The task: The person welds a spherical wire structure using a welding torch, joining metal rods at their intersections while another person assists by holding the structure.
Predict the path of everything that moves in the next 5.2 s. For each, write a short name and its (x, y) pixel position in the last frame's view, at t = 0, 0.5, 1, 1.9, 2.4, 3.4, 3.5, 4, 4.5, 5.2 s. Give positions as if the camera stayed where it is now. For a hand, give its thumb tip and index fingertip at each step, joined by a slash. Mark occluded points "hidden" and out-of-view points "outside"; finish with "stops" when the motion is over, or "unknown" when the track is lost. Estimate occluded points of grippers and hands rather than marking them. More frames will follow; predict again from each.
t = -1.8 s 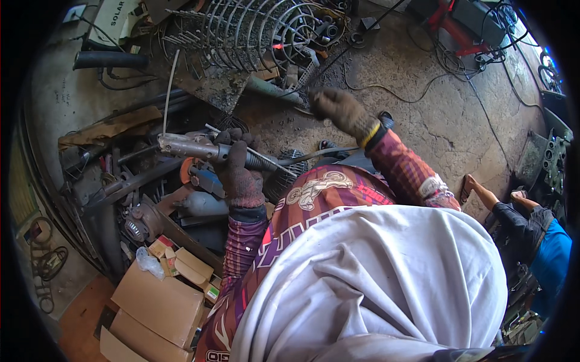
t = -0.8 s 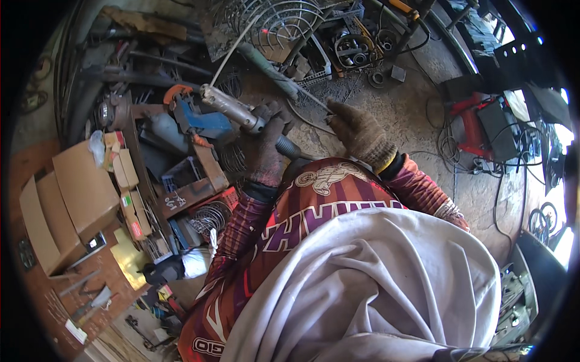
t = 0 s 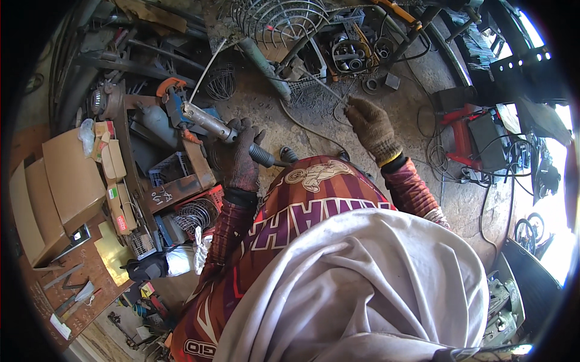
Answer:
welding electrode holder: (223, 132) (226, 137) (230, 134) (233, 139) (236, 137) (248, 119) (249, 116) (252, 108) stops
thin metal rod: (324, 86) (308, 41) (303, 43) hidden hidden hidden hidden hidden hidden hidden
left hand: (251, 131)/(239, 122) (251, 135)/(239, 127) (255, 132)/(247, 128) (258, 140)/(250, 133) (259, 138)/(251, 131) (268, 125)/(261, 118) (269, 122)/(262, 115) (272, 113)/(264, 106) stops
right hand: (347, 111)/(348, 101) (335, 67)/(338, 55) (326, 66)/(330, 54) (309, 41)/(309, 33) (265, 7)/(256, 0) (247, 9)/(248, 2) (247, 9)/(248, 2) (247, 10)/(249, 2) (245, 11)/(248, 4) (243, 12)/(245, 6)

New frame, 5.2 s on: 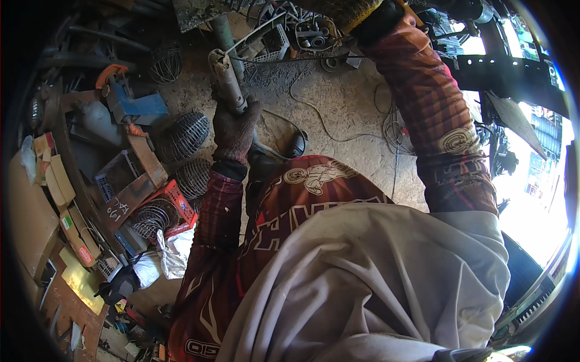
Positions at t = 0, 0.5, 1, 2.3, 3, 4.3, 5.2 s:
welding electrode holder: (233, 95) (234, 94) (230, 96) (234, 94) (228, 100) (230, 95) (221, 104)

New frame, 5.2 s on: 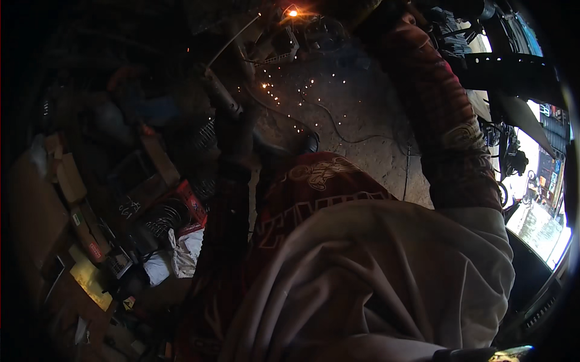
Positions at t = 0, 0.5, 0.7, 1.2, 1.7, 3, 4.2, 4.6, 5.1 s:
welding electrode holder: (229, 106) (227, 109) (231, 106) (242, 92) (244, 90) (211, 123) (292, 121) (335, 132) (335, 141)
thin metal rod: hidden hidden hidden hidden hidden hidden hidden (285, 109) (273, 136)
left hand: (255, 104)/(243, 96) (249, 109)/(240, 105) (255, 107)/(246, 101) (267, 99)/(252, 87) (270, 97)/(260, 90) (242, 119)/(238, 123) (316, 136)/(302, 115) (328, 174)/(323, 146) (296, 141)/(309, 130)
right hand: outside outside outside outside outside (370, 31)/(361, 19) (306, 178)/(294, 130) (304, 159)/(302, 130) (324, 185)/(316, 159)

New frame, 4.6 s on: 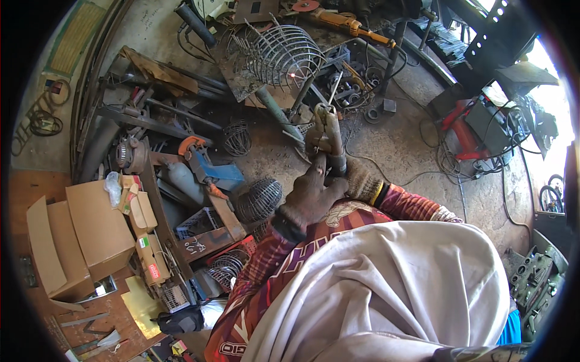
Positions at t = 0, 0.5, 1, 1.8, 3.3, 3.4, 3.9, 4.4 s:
welding electrode holder: (333, 145) (332, 149) (396, 113) (468, 22) (426, 7) stops
thin metal rod: (304, 143) (290, 155) (311, 175) hidden (313, 159) (314, 162) (320, 178) (321, 221)
left hand: (338, 179)/(332, 160) (305, 155)/(316, 149) (308, 160)/(312, 162) (343, 171)/(343, 173) (323, 155)/(320, 162) (324, 161)/(321, 165) (327, 177)/(325, 182) (333, 231)/(328, 230)
right hand: (325, 178)/(322, 158) (340, 192)/(331, 174) (394, 151)/(387, 128) (449, 38)/(446, 32) (423, 13)/(439, 16) (420, 15)/(434, 16) (353, 61)/(347, 68) (336, 76)/(333, 83)

